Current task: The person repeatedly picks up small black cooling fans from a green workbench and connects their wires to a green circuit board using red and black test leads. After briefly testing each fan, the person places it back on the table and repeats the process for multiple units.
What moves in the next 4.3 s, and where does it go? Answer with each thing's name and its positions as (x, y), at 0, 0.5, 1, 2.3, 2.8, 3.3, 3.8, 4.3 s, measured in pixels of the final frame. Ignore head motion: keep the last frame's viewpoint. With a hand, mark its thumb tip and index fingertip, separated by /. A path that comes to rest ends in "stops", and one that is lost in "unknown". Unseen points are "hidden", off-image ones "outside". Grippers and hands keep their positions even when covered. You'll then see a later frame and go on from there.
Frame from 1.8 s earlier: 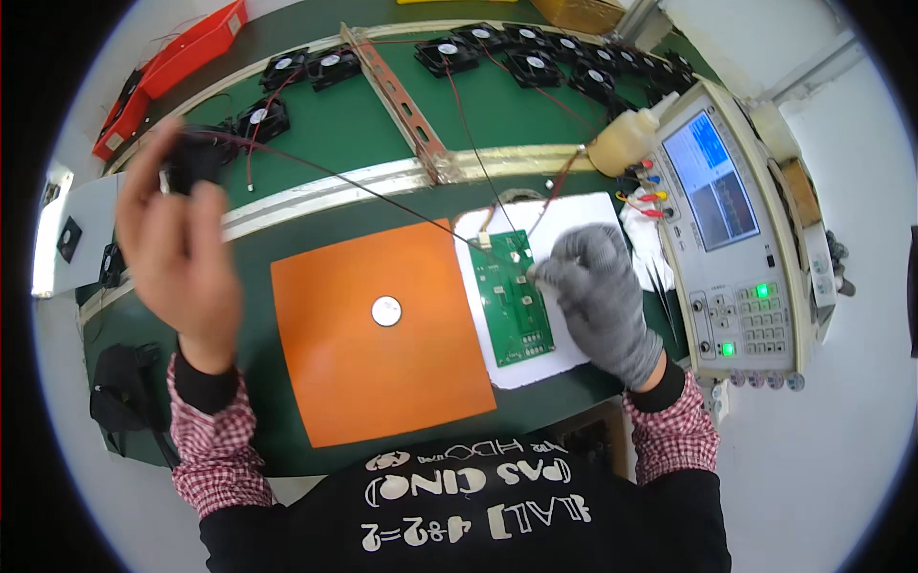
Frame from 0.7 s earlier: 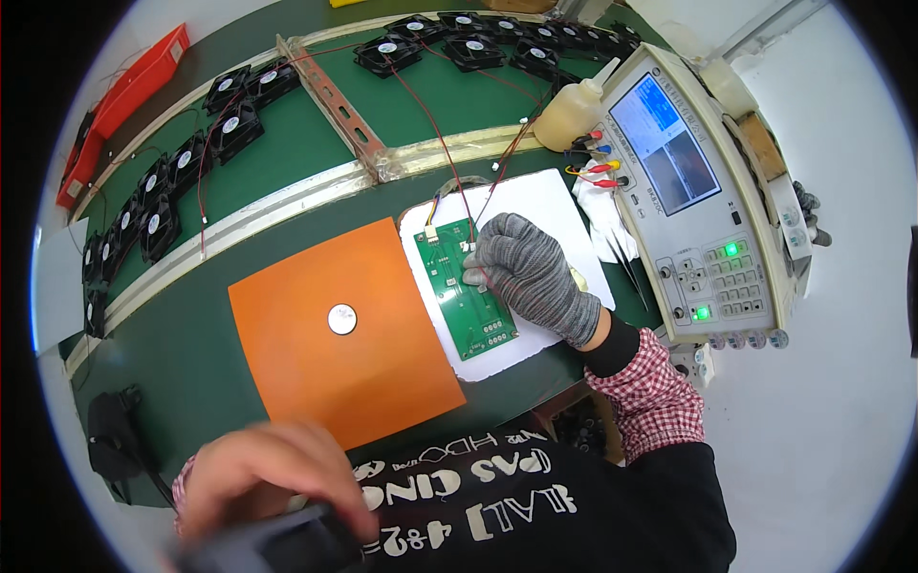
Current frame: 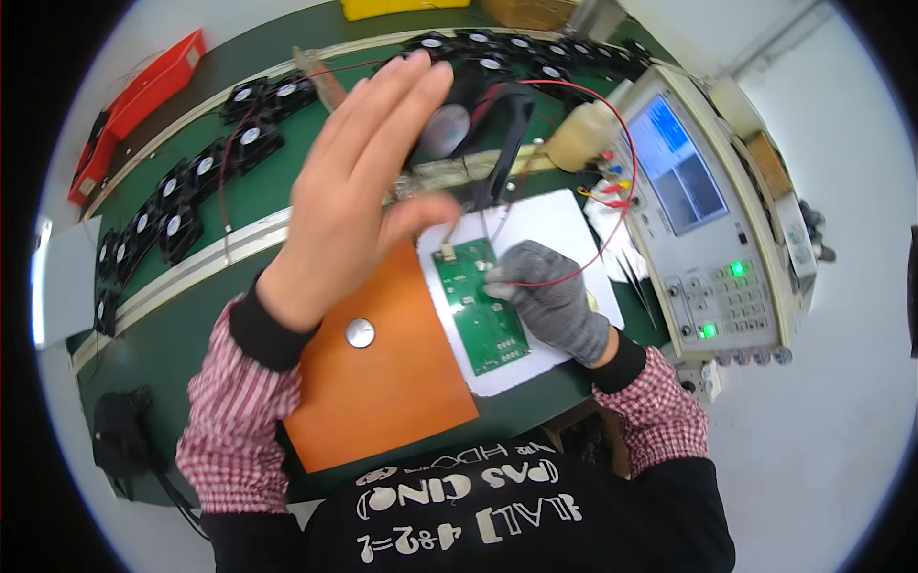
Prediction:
small black cooling fan: (470, 132) (468, 102) stops
small black cooling fan: (254, 142) (308, 169) (174, 213) (246, 503) (413, 232) (453, 124) stops
small black cooling fan: (209, 168) (209, 168) (209, 168) (209, 168) (209, 168) (262, 172) (180, 223) (356, 353)
left hand: (442, 210)/(416, 90) (304, 205)/(299, 181) (193, 279)/(184, 254) (195, 463)/(342, 515) (433, 284)/(406, 159) (274, 206)/(270, 199) (198, 279)/(190, 267) (385, 394)/(362, 293)
right hand: (490, 292)/(497, 280) (490, 308)/(488, 277) (513, 293)/(506, 274) (483, 304)/(484, 286) (486, 295)/(493, 283) (498, 303)/(498, 272) (524, 276)/(514, 259) (498, 289)/(491, 277)

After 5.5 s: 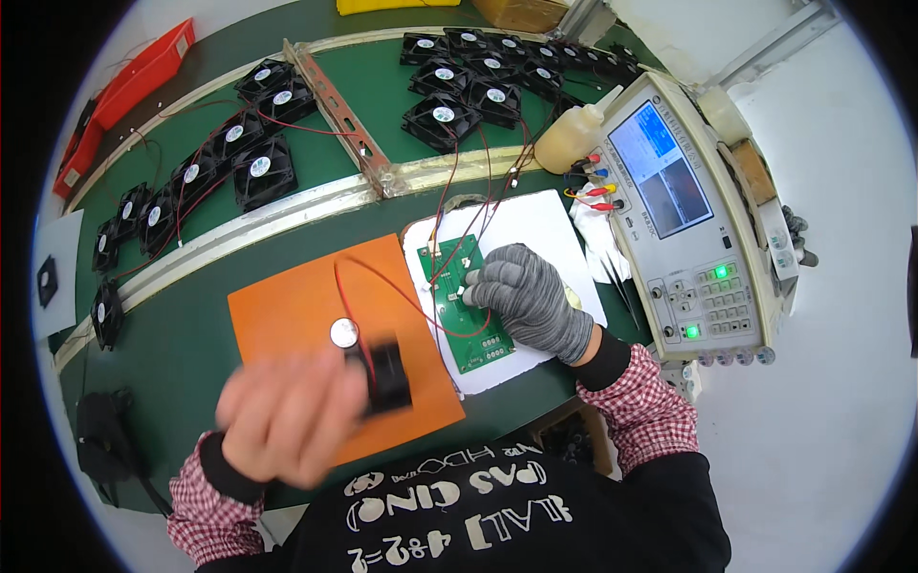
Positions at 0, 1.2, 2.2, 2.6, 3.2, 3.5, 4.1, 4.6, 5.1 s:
small black cooling fan: (495, 100) (505, 96) (514, 107) (514, 107) (514, 107) (514, 107) hidden hidden hidden
small black cooling fan: (442, 120) (442, 120) (442, 120) (442, 120) (442, 120) (442, 120) (454, 90) (498, 100) (498, 100)
small black cooling fan: (373, 377) (379, 91) (416, 75) stops
left hand: (354, 401)/(344, 364) (399, 128)/(389, 84) (455, 217)/(443, 202) (436, 207)/(429, 209) (418, 122)/(426, 105) (415, 157)/(424, 128) (424, 202)/(436, 185) (463, 253)/(468, 246) (428, 267)/(441, 232)
right hand: (488, 301)/(469, 294) (482, 54)/(496, 47) (508, 158)/(485, 149) (494, 192)/(487, 178) (506, 231)/(498, 226) (475, 154)/(470, 127) (467, 101)/(467, 92) (506, 256)/(505, 245) (554, 253)/(562, 229)

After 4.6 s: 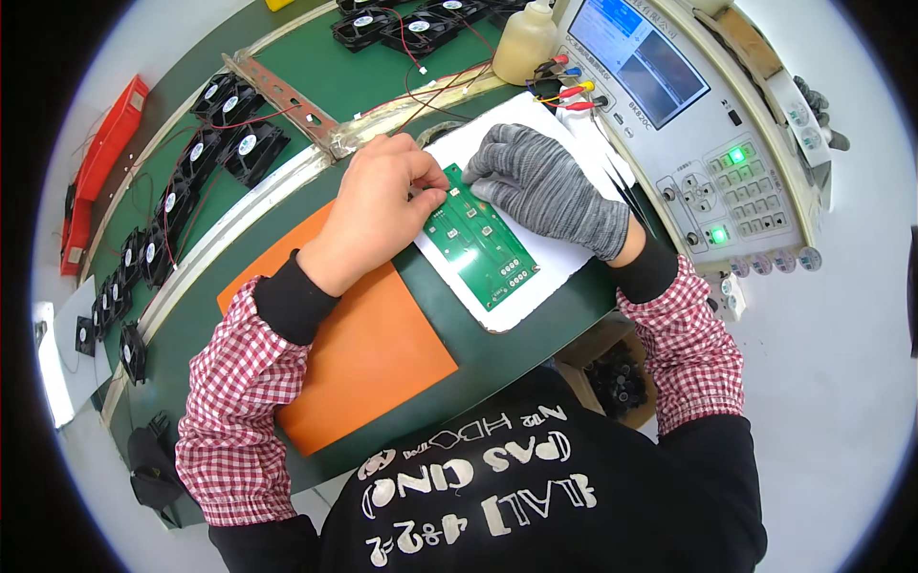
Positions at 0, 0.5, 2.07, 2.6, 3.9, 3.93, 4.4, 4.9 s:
small black cooling fan: (254, 150) (254, 150) (254, 150) (261, 149) (277, 353) (260, 393) (233, 256) outside
small black cooling fan: (237, 106) (237, 106) (237, 106) (237, 106) (237, 106) (237, 106) (237, 106) (269, 119)
left hand: (434, 195)/(436, 186) (396, 218)/(397, 178) (418, 168)/(432, 147) (273, 192)/(265, 182) (353, 400)/(266, 296) (361, 444)/(256, 315) (355, 294)/(246, 171) (265, 168)/(259, 162)
right hand: (482, 187)/(480, 176) (535, 171)/(538, 144) (521, 130)/(537, 113) (475, 164)/(458, 113) (455, 248)/(446, 232) (454, 249)/(446, 231) (453, 242)/(450, 231) (464, 217)/(451, 178)

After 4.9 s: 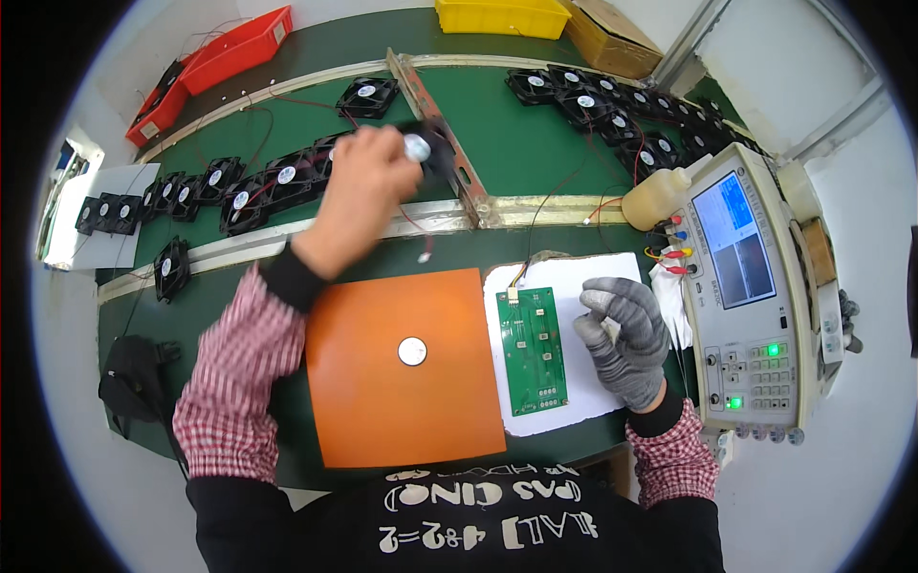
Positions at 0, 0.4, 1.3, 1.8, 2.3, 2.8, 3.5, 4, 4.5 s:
small black cooling fan: (422, 150) (249, 229) (420, 373) (304, 532) (502, 127) (511, 121) stops
small black cooling fan: hidden hidden hidden hidden hidden (499, 453) (266, 377) (268, 400) (253, 401)
left hand: (398, 193)/(396, 186) (272, 313)/(266, 312) (430, 406)/(433, 335) (235, 505)/(395, 549) (463, 200)/(436, 80) (459, 443)/(520, 423) (235, 419)/(221, 344) (293, 440)/(243, 385) (354, 274)/(316, 195)
right hand: (569, 332)/(577, 300) (564, 326)/(555, 310) (541, 345)/(541, 328) (536, 347)/(539, 331) (549, 337)/(556, 323) (534, 376)/(510, 349) (562, 336)/(553, 315) (565, 329)/(556, 313) (551, 336)/(543, 316)

